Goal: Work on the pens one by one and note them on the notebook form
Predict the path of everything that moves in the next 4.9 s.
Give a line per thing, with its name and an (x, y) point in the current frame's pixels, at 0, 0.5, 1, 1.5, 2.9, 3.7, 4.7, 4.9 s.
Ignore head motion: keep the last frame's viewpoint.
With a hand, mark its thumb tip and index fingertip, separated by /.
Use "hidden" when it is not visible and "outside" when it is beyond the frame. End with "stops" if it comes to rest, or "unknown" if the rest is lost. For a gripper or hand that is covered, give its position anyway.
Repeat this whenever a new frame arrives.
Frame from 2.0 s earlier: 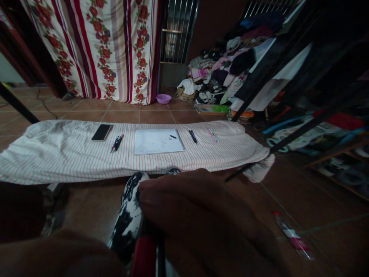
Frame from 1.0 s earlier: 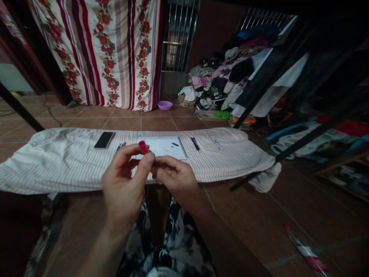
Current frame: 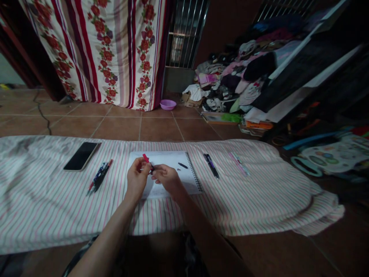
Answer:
red pen barrel: (146, 160) (146, 162) (147, 163) (145, 162) (152, 164) (155, 167) stops
left hand: (152, 164)/(148, 161) (147, 166)/(148, 162) (147, 166)/(149, 162) (146, 164)/(146, 161) (151, 167)/(153, 164) (155, 169)/(158, 167) stops
right hand: (152, 173)/(152, 170) (182, 165)/(180, 164) (170, 175)/(169, 174) (171, 175)/(169, 176) (184, 154)/(181, 153) (180, 154)/(177, 154) (175, 156)/(172, 156) (174, 157)/(171, 157)

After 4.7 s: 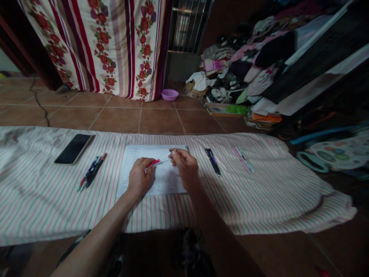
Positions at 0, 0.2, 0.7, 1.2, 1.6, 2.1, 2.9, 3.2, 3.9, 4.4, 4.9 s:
right hand: (173, 151)/(170, 151) (172, 152)/(169, 152) (169, 154)/(166, 154) (167, 155)/(164, 155) stops

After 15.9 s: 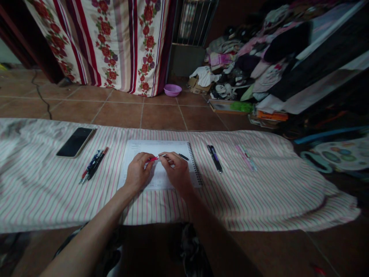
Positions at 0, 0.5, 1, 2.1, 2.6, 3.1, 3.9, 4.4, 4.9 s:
thin pen refill: (162, 155) (161, 156) (161, 156) (160, 154) (159, 152) stops
black pen grip section: (183, 157) (183, 157) (183, 157) (183, 157) (183, 157) (185, 156) (180, 148) (178, 147) (175, 148)
right hand: (162, 157)/(158, 157) (161, 158)/(158, 158) (161, 158)/(158, 159) (161, 158)/(159, 154) (186, 153)/(181, 150) (185, 159)/(183, 156) (181, 149)/(181, 147) (179, 148)/(178, 143) (174, 149)/(174, 147)

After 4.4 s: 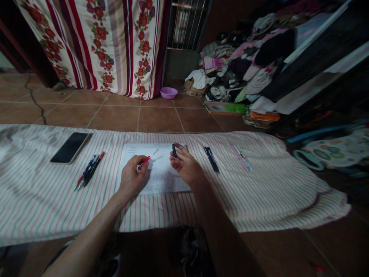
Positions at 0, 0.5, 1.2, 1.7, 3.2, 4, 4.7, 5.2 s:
thin pen refill: (154, 153) (155, 153) (155, 154) (154, 154) (154, 153) (158, 156) (161, 157) (161, 157)
black pen grip section: (174, 151) (170, 152) (168, 152) (166, 153) (174, 150) stops
right hand: (176, 151)/(175, 145) (171, 152)/(170, 150) (167, 153)/(167, 152) (165, 154)/(165, 152) (174, 150)/(174, 149) (176, 148)/(175, 148) (172, 151)/(171, 150) (172, 151)/(172, 150)

